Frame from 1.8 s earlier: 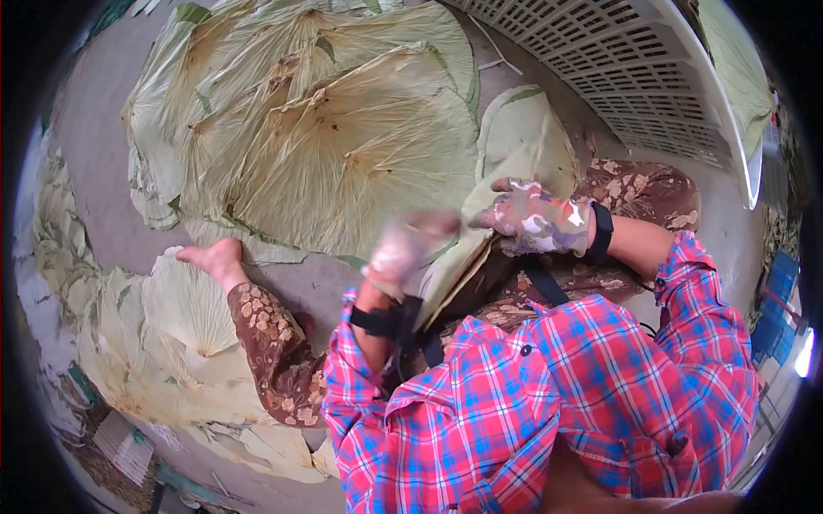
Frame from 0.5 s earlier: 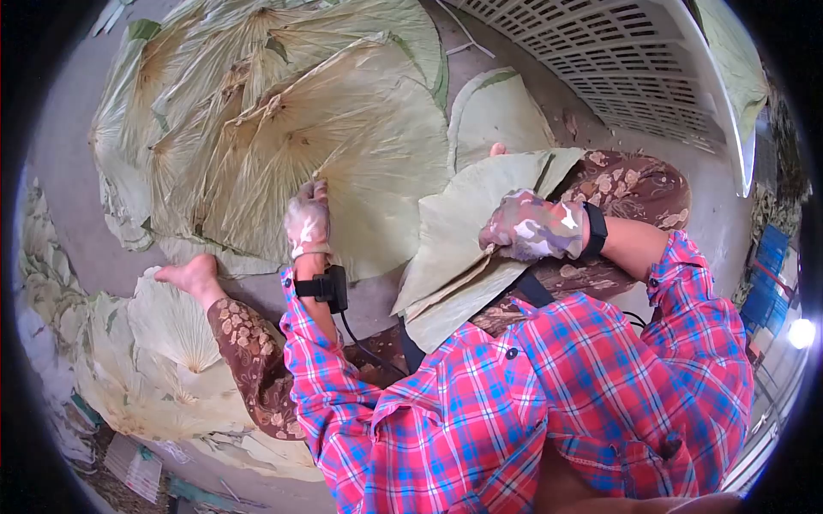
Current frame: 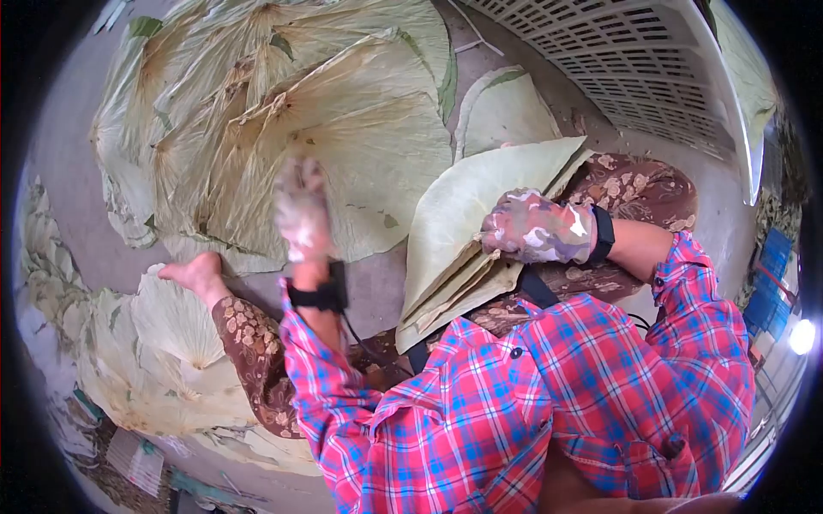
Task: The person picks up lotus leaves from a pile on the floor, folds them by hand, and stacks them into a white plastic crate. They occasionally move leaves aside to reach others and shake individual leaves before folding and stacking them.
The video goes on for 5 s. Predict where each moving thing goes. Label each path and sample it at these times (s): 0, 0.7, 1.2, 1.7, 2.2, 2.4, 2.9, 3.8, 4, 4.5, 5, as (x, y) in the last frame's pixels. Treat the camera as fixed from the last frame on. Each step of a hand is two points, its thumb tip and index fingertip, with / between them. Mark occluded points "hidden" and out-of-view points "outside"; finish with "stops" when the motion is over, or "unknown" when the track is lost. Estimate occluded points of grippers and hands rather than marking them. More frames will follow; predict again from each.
bunch of dried lotus leaves: (473, 231) (473, 238) (492, 236) (475, 238) (478, 249) (475, 250) (465, 226) (484, 244) (449, 163) (471, 222) (474, 228)
dried lotus leaf: (366, 173) (362, 154) (456, 230) hidden hidden hidden hidden hidden hidden hidden hidden
dried lotus leaf: hidden hidden (361, 156) (372, 158) (460, 210) (458, 214) (452, 214) hidden hidden hidden hidden
dried lotus leaf: hidden hidden hidden hidden (356, 152) (356, 152) (356, 152) (450, 166) (429, 110) hidden hidden
dried lotus leaf: hidden hidden hidden hidden hidden hidden hidden (345, 165) (353, 158) (365, 148) (372, 140)
left hand: (323, 174)/(316, 168) (290, 199)/(289, 177) (473, 278)/(476, 254) (290, 194)/(286, 192) (436, 305)/(397, 260) (430, 315)/(381, 279) (466, 288)/(477, 259) (456, 241)/(442, 212) (420, 238)/(402, 208) (293, 137)/(286, 127) (306, 198)/(304, 177)
right hand: (509, 251)/(500, 245) (506, 252)/(498, 244) (524, 273)/(508, 270) (512, 275)/(514, 266) (533, 273)/(527, 271) (526, 278)/(520, 272) (519, 275)/(515, 270) (485, 242)/(462, 180) (529, 136)/(519, 116) (514, 248)/(497, 241) (503, 246)/(481, 241)

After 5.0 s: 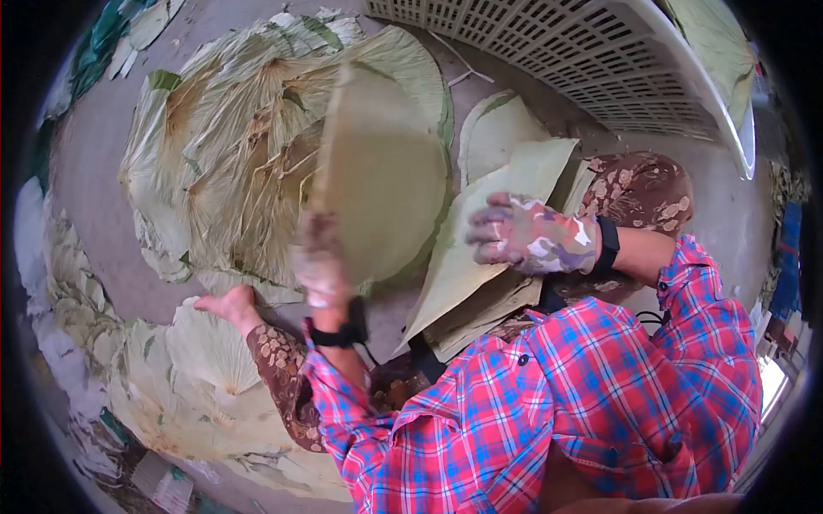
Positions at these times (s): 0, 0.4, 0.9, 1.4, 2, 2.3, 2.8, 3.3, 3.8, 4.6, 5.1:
bunch of dried lotus leaves: (478, 244) (480, 243) (482, 234) (443, 174) (482, 245) (513, 231) (487, 238) (478, 244) (460, 233) (472, 251) (481, 248)
dried lotus leaf: (379, 173) (470, 225) hidden hidden hidden hidden hidden hidden hidden hidden hidden
dried lotus leaf: hidden (365, 200) (467, 210) hidden hidden hidden hidden hidden hidden hidden hidden
dried lotus leaf: hidden hidden (368, 213) (372, 215) (377, 217) (421, 196) (474, 213) hidden hidden hidden hidden
dried lotus leaf: hidden hidden hidden hidden hidden hidden (361, 184) (393, 218) (437, 224) hidden hidden
dried lotus leaf: hidden hidden hidden hidden hidden hidden hidden hidden hidden (339, 196) (367, 209)
left hand: (327, 230)/(324, 211) (302, 202)/(291, 203) (458, 261)/(459, 252) (418, 263)/(416, 248) (325, 202)/(314, 199) (425, 272)/(428, 245) (450, 264)/(457, 261) (327, 206)/(324, 208) (344, 249)/(346, 229) (280, 199)/(266, 196) (290, 216)/(289, 217)
right hand: (507, 258)/(485, 256) (506, 265)/(495, 260) (512, 258)/(475, 243) (655, 149)/(599, 120) (526, 258)/(521, 247) (522, 271)/(513, 263) (515, 276)/(498, 268) (511, 257)/(505, 252) (518, 248)/(504, 240) (519, 259)/(521, 254) (517, 262)/(517, 252)

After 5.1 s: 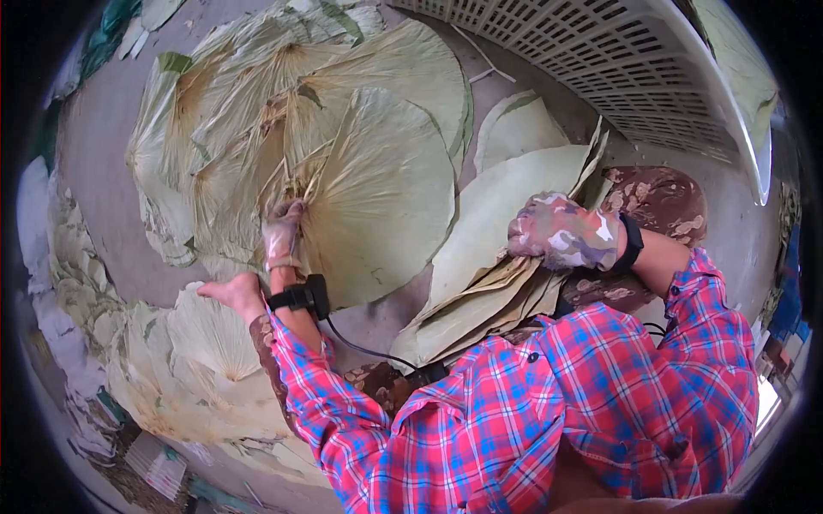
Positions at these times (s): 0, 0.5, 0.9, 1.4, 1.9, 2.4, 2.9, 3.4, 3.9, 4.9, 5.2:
bunch of dried lotus leaves: (495, 244) (497, 246) (500, 248) (437, 217) (555, 198) (536, 213) (532, 208) (537, 216) (530, 216) (525, 227) (528, 219)
dried lotus leaf: (379, 199) (412, 194) (376, 197) (397, 198) hidden hidden hidden hidden hidden hidden hidden
left hand: (301, 203)/(299, 204) (355, 201)/(342, 194) (311, 224)/(310, 219) (348, 259)/(357, 248) (239, 173)/(252, 129) unknown
right hand: (531, 261)/(530, 251) (527, 256)/(520, 241) (542, 241)/(526, 226) (541, 237)/(520, 211) (535, 254)/(512, 245) (528, 243)/(511, 231) (524, 240)/(509, 229) (527, 240)/(512, 228) (524, 240)/(510, 230) (536, 245)/(520, 234) (542, 248)/(528, 240)

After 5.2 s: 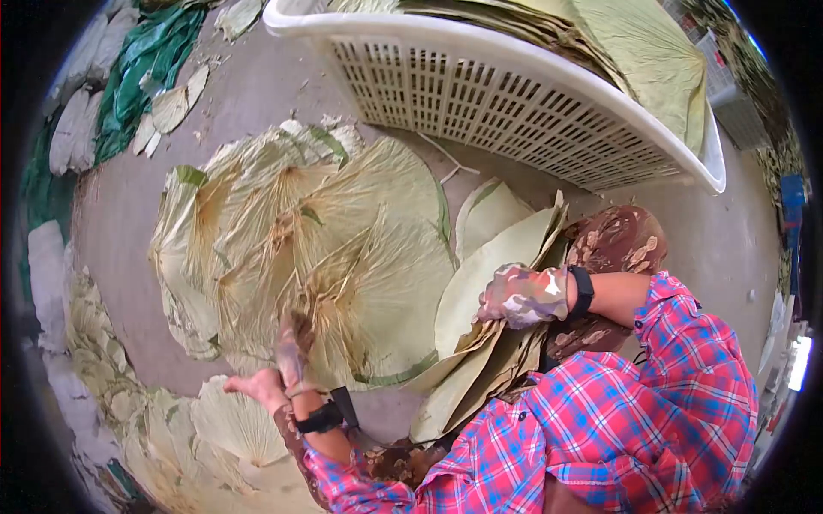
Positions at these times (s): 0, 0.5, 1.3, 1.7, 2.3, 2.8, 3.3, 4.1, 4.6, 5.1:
bunch of dried lotus leaves: (486, 302) (472, 302) (488, 301) (449, 305) (479, 318) (445, 303) (467, 321) (479, 307) (480, 303) (466, 312)
dried lotus leaf: (379, 302) (388, 283) (472, 291) hidden hidden hidden hidden hidden hidden hidden
dried lotus leaf: hidden hidden (371, 314) (380, 319) (393, 325) (414, 289) hidden hidden hidden hidden
dried lotus leaf: hidden hidden hidden hidden hidden hidden (409, 339) (470, 290) hidden hidden
dried lotus leaf: hidden hidden hidden hidden hidden hidden (369, 289) (389, 300) (381, 322) (386, 327)
left hand: (285, 333)/(298, 313) (345, 336)/(332, 336) (469, 346)/(465, 334) (383, 371)/(386, 364) (338, 331)/(320, 335) (401, 374)/(406, 360) (370, 344)/(363, 342) (347, 303)/(333, 305) (336, 334)/(313, 320) (317, 345)/(289, 342)
right hand: (502, 324)/(489, 320) (517, 303)/(490, 297) (512, 339)/(513, 337) (552, 234)/(542, 224) (507, 331)/(495, 321) (505, 313)/(493, 303) (513, 302)/(499, 286) (503, 323)/(500, 314) (508, 312)/(489, 306) (511, 301)/(497, 295)

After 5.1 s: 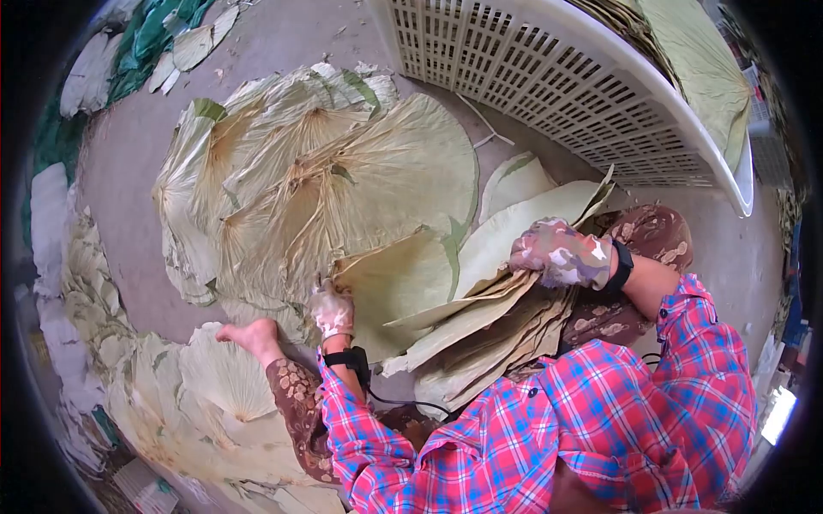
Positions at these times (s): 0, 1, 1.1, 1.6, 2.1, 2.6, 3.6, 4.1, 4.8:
bunch of dried lotus leaves: (495, 276) (511, 274) (514, 273) (526, 265) (512, 258) (511, 266) (501, 267) (516, 267) (505, 269)
dried lotus leaf: (405, 167) (412, 197) (421, 198) (491, 240) (492, 243) hidden hidden hidden hidden
dried lotus leaf: hidden hidden hidden (391, 236) (391, 236) (404, 241) (493, 241) hidden hidden
dried lotus leaf: hidden hidden hidden hidden hidden hidden (378, 230) (405, 201) (494, 244)
left hand: (323, 293)/(294, 288) (342, 182)/(329, 178) (346, 177)/(335, 174) (505, 320)/(501, 299) (493, 307)/(498, 298) (345, 216)/(335, 210) (470, 299)/(473, 287) (364, 268)/(352, 252) (421, 243)/(430, 246)
right hand: (543, 272)/(529, 263) (532, 296)/(529, 293) (539, 297)/(534, 293) (546, 310)/(530, 302) (530, 301)/(500, 289) (528, 302)/(534, 296) (524, 297)/(519, 292) (533, 302)/(527, 293) (532, 296)/(523, 288)

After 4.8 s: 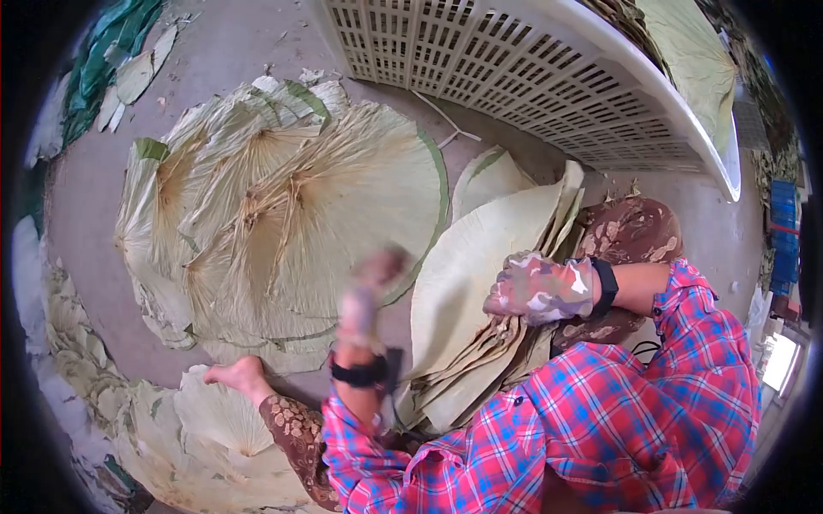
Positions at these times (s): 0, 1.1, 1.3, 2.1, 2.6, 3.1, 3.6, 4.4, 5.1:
bunch of dried lotus leaves: (478, 283) (468, 316) (369, 205) (493, 148) (361, 146) (291, 207) (401, 273) (476, 224) (291, 181)
left hand: (387, 267)/(397, 266) (273, 342)/(256, 329) (341, 349)/(338, 327) outside (274, 400)/(163, 370) (466, 377)/(366, 501) (380, 304)/(344, 234) (433, 294)/(377, 243) (262, 301)/(252, 275)
right hand: (511, 308)/(500, 301) (544, 248)/(519, 213) (611, 131)/(568, 79) (524, 168)/(487, 143) (528, 189)/(481, 177) (420, 176)/(408, 150) (415, 266)/(388, 234) (419, 267)/(386, 237) (703, 173)/(669, 66)

